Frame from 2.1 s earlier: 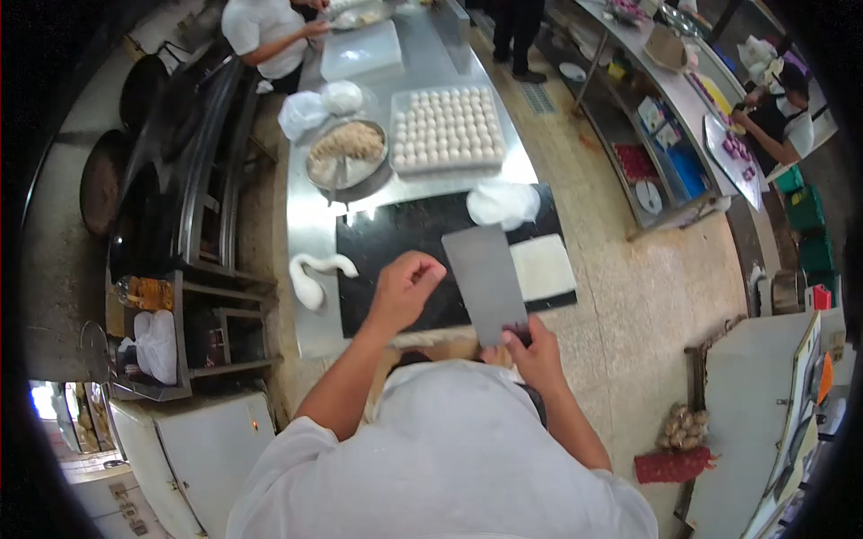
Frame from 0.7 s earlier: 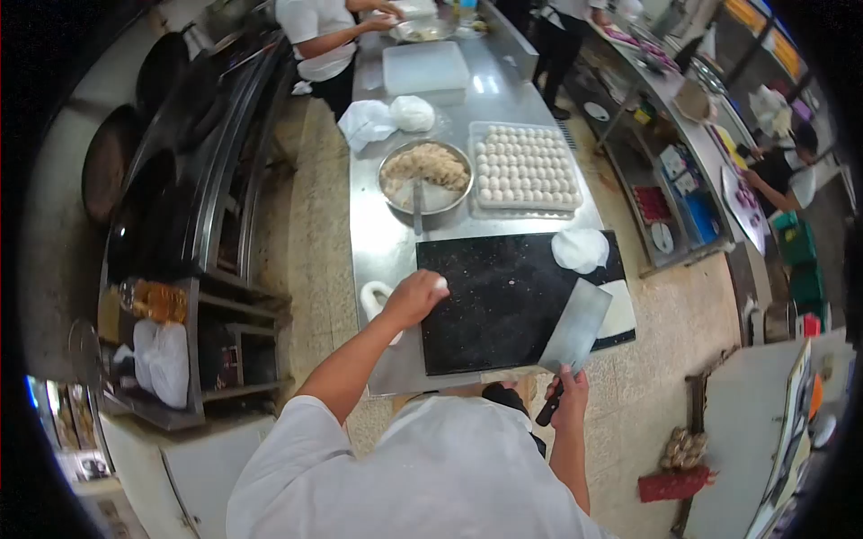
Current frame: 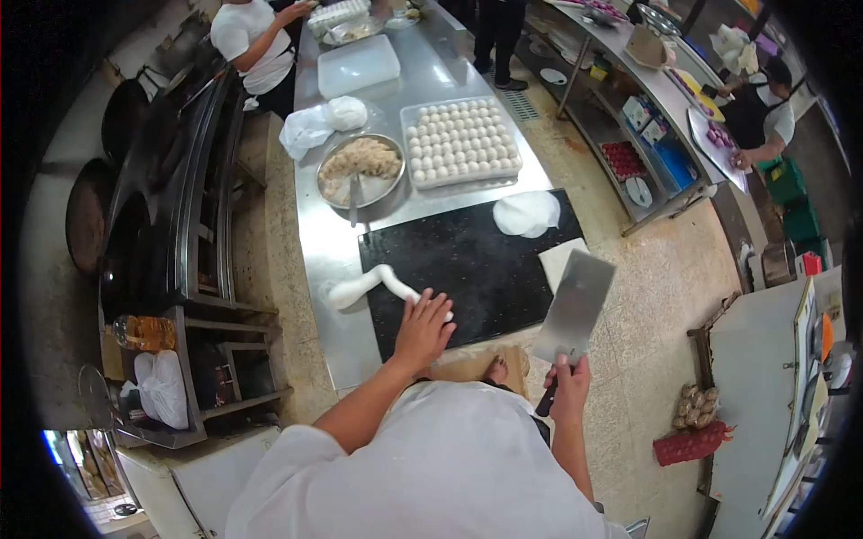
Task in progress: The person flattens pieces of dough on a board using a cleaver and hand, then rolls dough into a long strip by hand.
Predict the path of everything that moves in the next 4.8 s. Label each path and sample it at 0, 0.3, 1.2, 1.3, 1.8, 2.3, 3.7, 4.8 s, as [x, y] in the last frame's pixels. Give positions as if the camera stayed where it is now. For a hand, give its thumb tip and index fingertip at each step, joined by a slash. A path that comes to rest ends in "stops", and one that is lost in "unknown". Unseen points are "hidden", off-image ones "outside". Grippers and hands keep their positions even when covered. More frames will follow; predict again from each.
steel cleaver with black handle: [574, 311] [581, 279] [603, 290] [577, 296] [457, 318] [428, 326] [490, 335] [484, 358]
long white dough strip: [378, 275] [382, 267] [380, 268] [379, 265] [385, 262] stops
small white dough piece / round wrapper: hidden hidden hidden hidden hidden [391, 299] [466, 319] hidden
left hand: [453, 324]/[448, 299] [475, 270]/[457, 242] [441, 271]/[438, 261] [435, 296]/[428, 275] [423, 309]/[415, 292] [396, 297]/[394, 291] [520, 324]/[547, 301] [505, 348]/[535, 332]
right hand: [560, 349]/[562, 352] [586, 304]/[578, 314] [593, 312]/[584, 320] [572, 317]/[569, 324] [472, 361]/[478, 358] [456, 369]/[462, 363] [501, 339]/[510, 346] [481, 375]/[508, 356]

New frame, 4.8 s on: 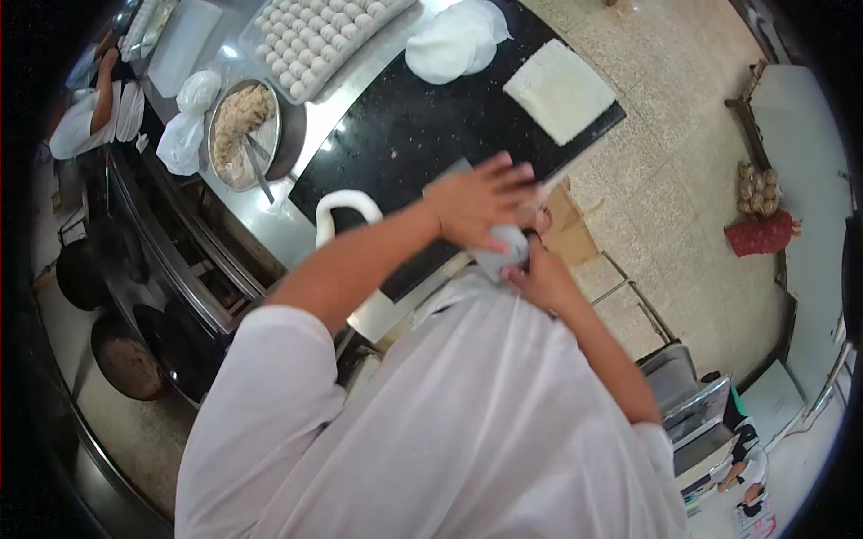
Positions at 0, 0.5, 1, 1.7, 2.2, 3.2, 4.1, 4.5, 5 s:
steel cleaver with black handle: [499, 243] [503, 246] [495, 243] [510, 254] [519, 166] [558, 179] [556, 152] [382, 282] [466, 274]
small white dough piece / round wrapper: hidden hidden hidden [459, 213] [471, 199] [452, 87] [413, 70] hidden hidden
left hand: [514, 233]/[545, 197] [514, 237]/[545, 200] [511, 226]/[538, 181] [512, 200]/[482, 182] [469, 192]/[456, 184] [444, 84]/[414, 58] [388, 228]/[366, 224] [364, 266]/[353, 262] [376, 271]/[356, 254]
right hand: [503, 265]/[526, 227] [511, 268]/[527, 229] [505, 254]/[526, 224] [518, 301]/[541, 280] [542, 211]/[558, 202] [598, 215]/[607, 202] [561, 190]/[560, 193] [438, 312]/[442, 305] [510, 303]/[516, 290]

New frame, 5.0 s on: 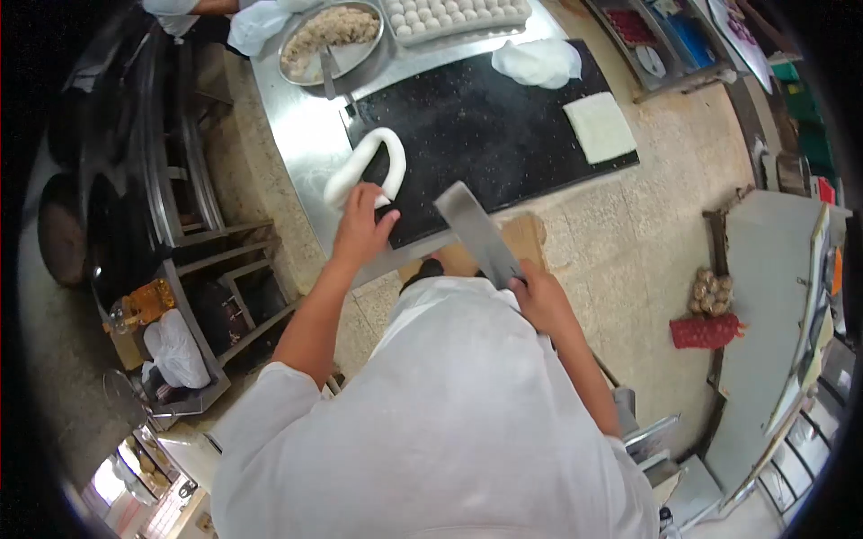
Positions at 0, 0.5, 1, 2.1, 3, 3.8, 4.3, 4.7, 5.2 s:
steel cleaver with black handle: [480, 239] [453, 217] [460, 253] [475, 235] [497, 234] [510, 212] [502, 210] [530, 198] [512, 245]
small white dough piece / round wrapper: hidden hidden [340, 206] hidden hidden [479, 187] [479, 187] [479, 187] [465, 184]
left hand: [393, 209]/[381, 185] [387, 206]/[377, 195] [365, 197]/[357, 204] [503, 215]/[530, 185] [501, 241]/[535, 224] [530, 200]/[561, 172] [520, 198]/[553, 173] [549, 191]/[579, 164] [485, 184]/[480, 167]
right hand: [513, 277]/[521, 268] [498, 257]/[504, 249] [501, 286]/[506, 278] [493, 235]/[501, 244] [494, 254]/[519, 239] [511, 231]/[531, 218] [499, 228]/[521, 219] [529, 220]/[556, 209] [515, 293]/[530, 286]

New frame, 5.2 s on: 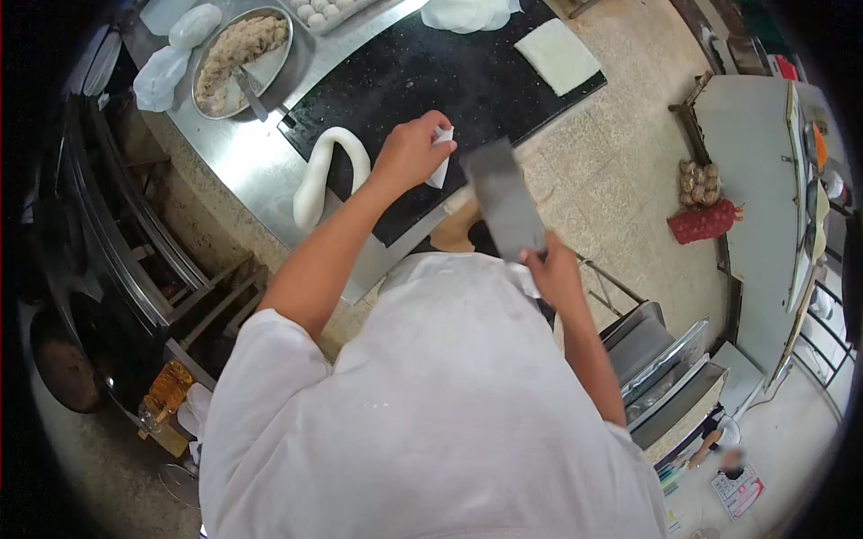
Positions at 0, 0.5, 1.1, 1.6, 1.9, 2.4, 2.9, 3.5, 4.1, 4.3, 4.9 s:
steel cleaver with black handle: [504, 202] [464, 187] [597, 65] [462, 155] [385, 190] [577, 164] [521, 122] [476, 194] [498, 185] [499, 142] [505, 167]
small white dough piece / round wrapper: [440, 158] [448, 148] [445, 13] hidden hidden hidden hidden hidden hidden hidden hidden
left hand: [459, 149]/[446, 132] [436, 121]/[429, 106] [368, 81]/[350, 69] [374, 185]/[352, 181] [370, 190]/[353, 186] [474, 167]/[470, 129] [509, 144]/[513, 100] [491, 195]/[523, 168] [515, 182]/[542, 152] [520, 134]/[546, 102] [531, 150]/[552, 109]
right hand: [523, 249]/[535, 238] [496, 205]/[497, 181] [597, 105]/[592, 107] [501, 202]/[507, 198] [444, 209]/[447, 205] [593, 215]/[592, 216] [536, 155]/[535, 170] [487, 209]/[498, 190] [499, 205]/[519, 188] [507, 164]/[529, 149] [516, 189]/[528, 165]

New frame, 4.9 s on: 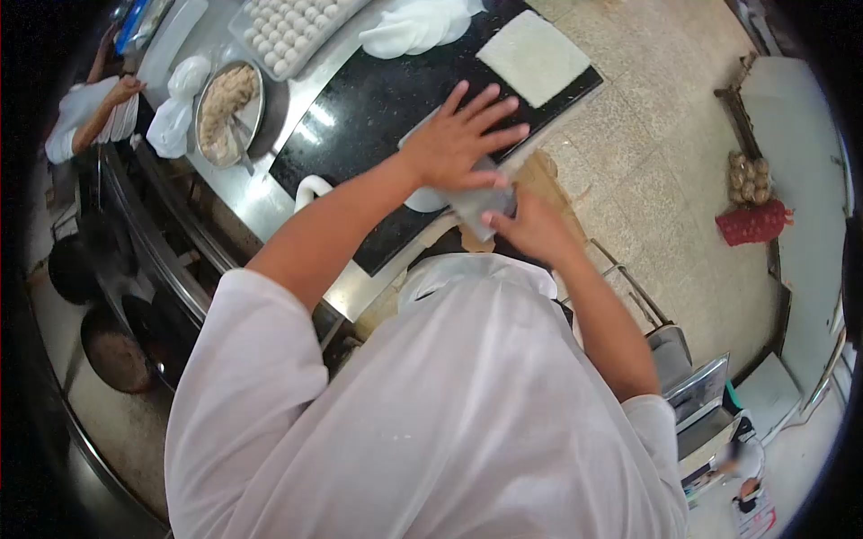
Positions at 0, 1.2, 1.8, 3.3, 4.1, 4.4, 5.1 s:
steel cleaver with black handle: [475, 198] [430, 150] [523, 127] [537, 209] [452, 220] [462, 237] [464, 193]
small white dough piece / round wrapper: [426, 198] [422, 181] [377, 55] stops
left hand: [502, 178]/[524, 127] [418, 170]/[415, 151] [363, 64]/[332, 49] [450, 211]/[443, 169] [471, 191]/[490, 148] [467, 225]/[495, 186] [474, 182]/[499, 141]
right hand: [488, 221]/[509, 188] [461, 196]/[480, 183] [569, 171]/[579, 166] [559, 264]/[560, 260] [465, 221]/[478, 200] [472, 251]/[486, 212] [477, 215]/[505, 174]

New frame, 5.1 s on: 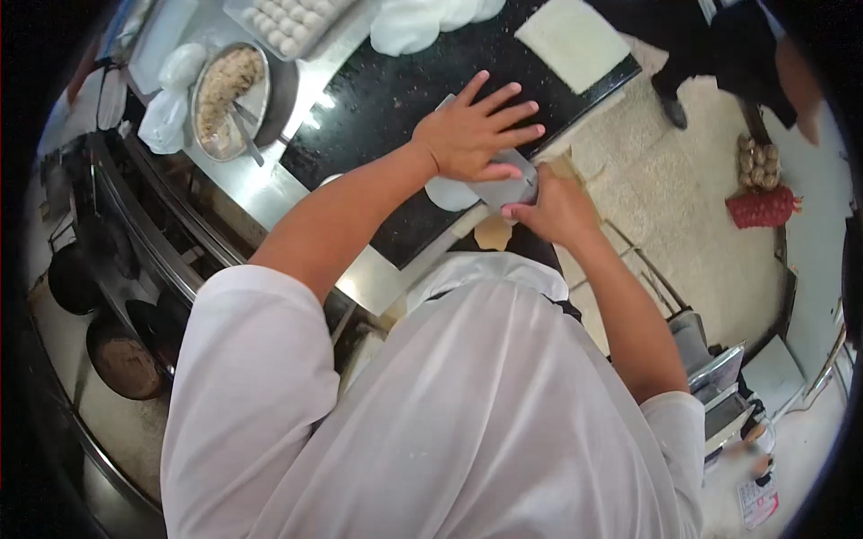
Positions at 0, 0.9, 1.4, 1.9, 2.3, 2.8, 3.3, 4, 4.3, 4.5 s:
steel cleaver with black handle: [500, 181] [525, 197] [509, 197] [511, 232] [466, 134] [543, 149] [585, 71] [383, 229] [502, 224] [608, 185]
long white dough strip: [329, 181] [329, 181] [329, 181] [329, 181] [329, 181] [329, 181] [320, 205] stops
small white dough piece / round wrapper: [452, 190] [452, 190] [452, 190] [437, 213] [434, 188] [405, 39] [390, 34] stops
left hand: [513, 169]/[539, 126] [538, 182]/[559, 141] [523, 187]/[548, 139] [494, 183]/[469, 165] [445, 166]/[438, 143] [363, 32]/[353, 16] [375, 210]/[347, 214] [356, 222]/[344, 217] [421, 219]/[405, 205] [488, 187]/[482, 139]
right hand: [514, 203]/[540, 160] [531, 222]/[557, 180] [512, 216]/[537, 178] [523, 287]/[544, 267] [502, 189]/[519, 173] [588, 183]/[594, 167] [591, 108]/[588, 114] [439, 251]/[446, 244] [547, 260]/[552, 253] [625, 250]/[622, 247]

